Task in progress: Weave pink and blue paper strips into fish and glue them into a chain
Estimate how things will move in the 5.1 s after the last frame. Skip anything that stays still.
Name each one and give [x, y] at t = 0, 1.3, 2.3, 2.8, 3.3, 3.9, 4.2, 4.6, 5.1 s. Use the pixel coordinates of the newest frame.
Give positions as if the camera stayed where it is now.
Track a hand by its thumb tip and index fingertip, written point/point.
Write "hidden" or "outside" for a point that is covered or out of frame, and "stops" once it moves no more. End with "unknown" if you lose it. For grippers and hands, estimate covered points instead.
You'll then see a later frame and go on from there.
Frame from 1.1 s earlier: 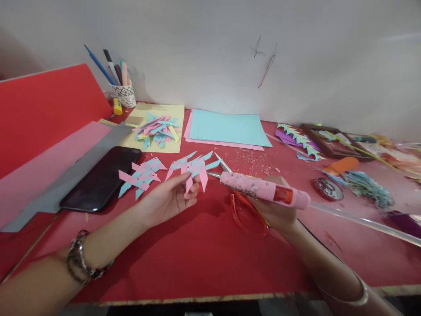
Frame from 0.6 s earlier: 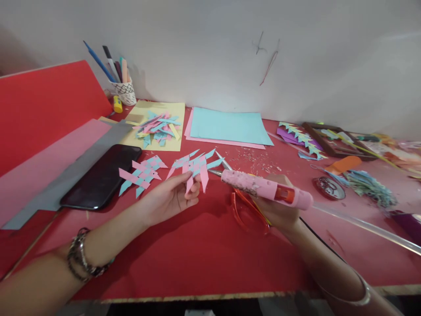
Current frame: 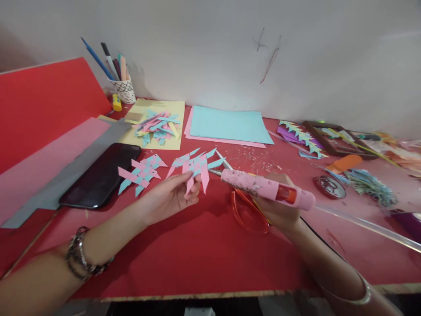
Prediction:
pink hot glue gun: [269, 189] hidden [275, 187] [276, 187] [279, 185] [281, 184] [283, 183] [281, 184] [278, 184]

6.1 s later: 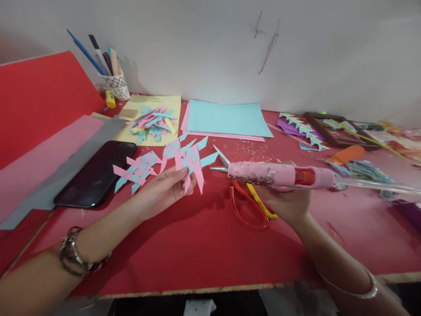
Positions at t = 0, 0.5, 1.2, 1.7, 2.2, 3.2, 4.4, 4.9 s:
pink hot glue gun: [282, 176] [278, 177] [276, 179] [275, 179] [276, 180] [276, 179] [274, 183] [275, 183]
left hand: [193, 169]/[183, 192] [188, 172]/[185, 186] [193, 173]/[187, 187] [193, 173]/[190, 186] [192, 172]/[188, 186] [193, 174]/[190, 185] [192, 171]/[186, 185] [190, 171]/[185, 186]
right hand: [255, 176]/[267, 183] [252, 181]/[263, 183] [249, 182]/[265, 184] [251, 183]/[263, 189] [251, 184]/[263, 187] [252, 182]/[262, 188] [249, 188]/[263, 191] [251, 186]/[265, 192]

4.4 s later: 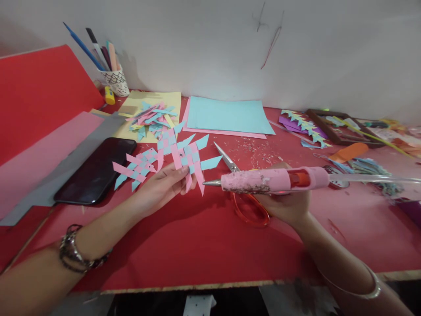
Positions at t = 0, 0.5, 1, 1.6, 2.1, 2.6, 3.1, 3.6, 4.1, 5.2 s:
pink hot glue gun: [276, 181] [277, 180] [276, 179] [276, 181] [276, 179] [275, 181] [275, 179] [276, 178] [274, 180] [287, 175]
right hand: [250, 185]/[264, 188] [252, 184]/[266, 189] [251, 184]/[267, 190] [252, 185]/[266, 189] [252, 183]/[266, 189] [253, 186]/[267, 191] [252, 184]/[264, 189] [252, 184]/[265, 189] [253, 186]/[264, 188] [258, 179]/[264, 181]

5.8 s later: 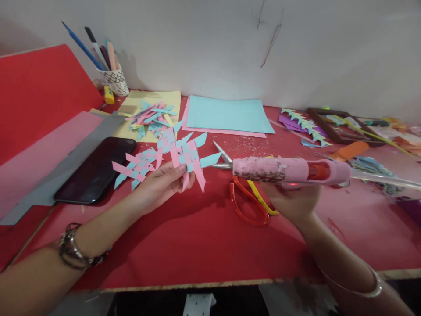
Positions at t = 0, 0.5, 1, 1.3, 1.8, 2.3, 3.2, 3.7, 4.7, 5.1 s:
pink hot glue gun: [293, 170] [301, 151] [296, 156] [296, 158] stops
chain of pink and blue woven paper fish: [178, 150] [177, 149] [174, 147] [160, 143] [134, 142] [126, 136] [172, 145] [172, 146] [178, 150] [179, 151]
single pink and blue woven paper fish: [133, 171] [133, 171] [133, 171] [133, 171] [149, 157] [164, 145] [224, 182] [228, 177] [223, 178] [222, 178]
left hand: [187, 167]/[181, 182] [188, 165]/[179, 184] [186, 163]/[179, 183] [177, 149]/[166, 171] [142, 132]/[140, 161] [138, 152]/[136, 162] [185, 162]/[176, 174] [185, 162]/[177, 176] [190, 169]/[184, 182] [192, 170]/[185, 183]
right hand: [261, 173]/[269, 182] [278, 162]/[289, 176] [283, 164]/[297, 169] [274, 153]/[279, 159] unknown

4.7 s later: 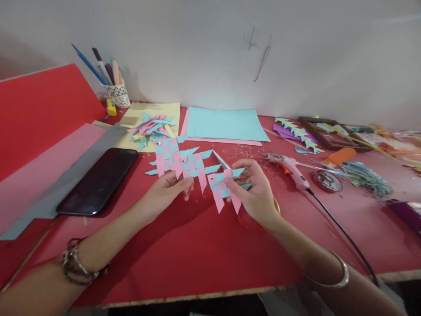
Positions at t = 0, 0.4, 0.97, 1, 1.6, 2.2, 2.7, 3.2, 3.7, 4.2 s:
chain of pink and blue woven paper fish: [180, 161] [181, 161] [182, 162] [182, 162] [177, 160] [176, 165] [172, 170] [174, 171] [175, 169] [180, 171]
single pink and blue woven paper fish: [223, 186] [222, 186] [222, 186] [222, 186] [218, 178] [218, 183] [217, 185] [217, 186] [216, 192] [218, 200]
left hand: [192, 178]/[186, 191] [194, 179]/[187, 192] [194, 180]/[188, 192] [194, 180]/[188, 192] [189, 177]/[185, 189] [193, 177]/[192, 185] [195, 177]/[185, 193] [198, 178]/[190, 193] [198, 183]/[184, 197] [202, 189]/[191, 200]
right hand: [226, 180]/[235, 170] [225, 180]/[234, 170] [225, 181]/[234, 171] [225, 181]/[234, 171] [228, 174]/[225, 167] [216, 185]/[220, 187] [214, 185]/[219, 188] [214, 185]/[218, 188] [221, 183]/[221, 180] [215, 193]/[217, 181]

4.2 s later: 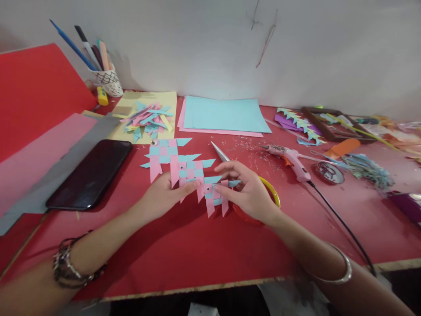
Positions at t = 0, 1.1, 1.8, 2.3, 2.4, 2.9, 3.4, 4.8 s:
chain of pink and blue woven paper fish: [176, 163] [177, 164] [177, 164] [176, 163] [176, 163] [175, 161] [175, 162] [185, 158]
left hand: [200, 182]/[188, 193] [202, 182]/[192, 194] [202, 182]/[182, 197] [201, 180]/[189, 193] [201, 179]/[187, 194] [198, 180]/[175, 195] [199, 179]/[177, 195] [196, 178]/[195, 179]
right hand: [213, 186]/[216, 174] [209, 190]/[213, 175] [210, 190]/[214, 174] [215, 187]/[217, 172] [216, 188]/[216, 173] [218, 186]/[217, 173] [218, 186]/[216, 172] [218, 186]/[218, 188]

